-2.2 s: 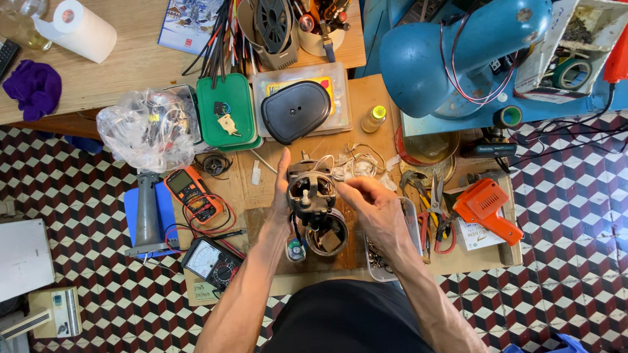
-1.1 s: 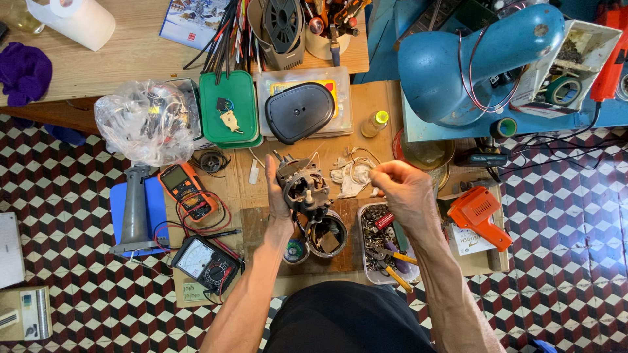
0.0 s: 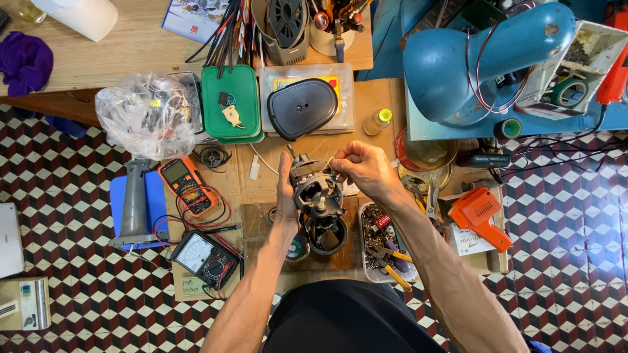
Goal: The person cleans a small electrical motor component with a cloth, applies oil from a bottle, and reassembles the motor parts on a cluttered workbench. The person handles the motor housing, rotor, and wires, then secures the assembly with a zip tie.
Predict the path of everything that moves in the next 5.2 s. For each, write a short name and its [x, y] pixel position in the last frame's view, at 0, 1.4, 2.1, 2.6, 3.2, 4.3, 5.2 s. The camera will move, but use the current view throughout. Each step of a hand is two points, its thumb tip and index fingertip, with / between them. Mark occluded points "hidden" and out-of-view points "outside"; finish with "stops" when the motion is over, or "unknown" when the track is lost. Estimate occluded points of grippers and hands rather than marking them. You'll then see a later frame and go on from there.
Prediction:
left hand: [283, 158]/[322, 164] [277, 168]/[305, 172] [272, 162]/[304, 166] [284, 177]/[294, 168] [329, 203]/[311, 160] [325, 200]/[310, 162] [326, 193]/[315, 163]
right hand: [334, 161]/[335, 163] [334, 189]/[336, 186] [363, 191]/[368, 194] [313, 233]/[349, 183] [357, 228]/[368, 182] [361, 207]/[394, 162] [355, 185]/[350, 177]

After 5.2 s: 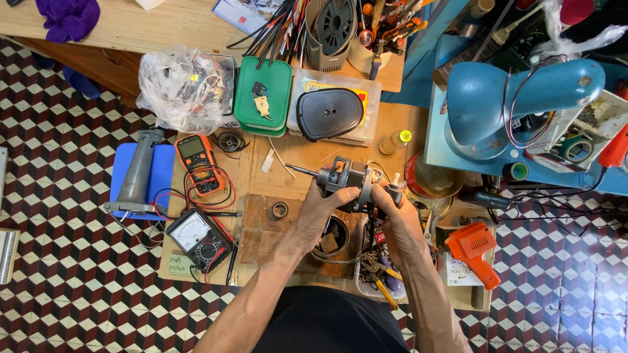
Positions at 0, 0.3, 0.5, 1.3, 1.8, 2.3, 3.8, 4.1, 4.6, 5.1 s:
left hand: [353, 191]/[342, 165] [357, 190]/[353, 171] [358, 189]/[353, 169] [354, 186]/[353, 172] [353, 191]/[349, 170] [333, 176]/[346, 170] [329, 179]/[318, 164] [330, 183]/[302, 162] [354, 212]/[314, 168] [348, 241]/[309, 169]
right hand: [378, 191]/[372, 185] [380, 193]/[375, 181] [381, 192]/[381, 179] [376, 192]/[387, 177] [375, 192]/[376, 177] [374, 189]/[368, 182] [354, 195]/[372, 176] [342, 197]/[381, 175] [327, 212]/[377, 180] [356, 202]/[350, 187]

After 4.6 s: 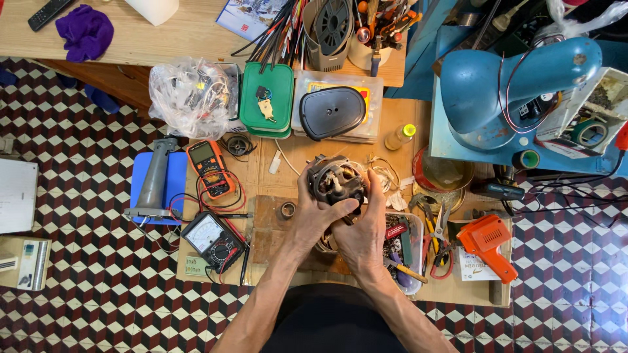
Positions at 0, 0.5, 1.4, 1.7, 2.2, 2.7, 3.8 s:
left hand: [352, 205]/[313, 165] [347, 234]/[304, 165] [342, 228]/[300, 161] [340, 229]/[298, 161] [296, 208]/[303, 164] [220, 179]/[312, 162] [231, 183]/[309, 173]
right hand: [326, 207]/[374, 172] [352, 195]/[347, 180] [372, 209]/[374, 204] [386, 205]/[385, 195] [423, 174]/[428, 150] [363, 191]/[353, 179] [351, 198]/[347, 187]

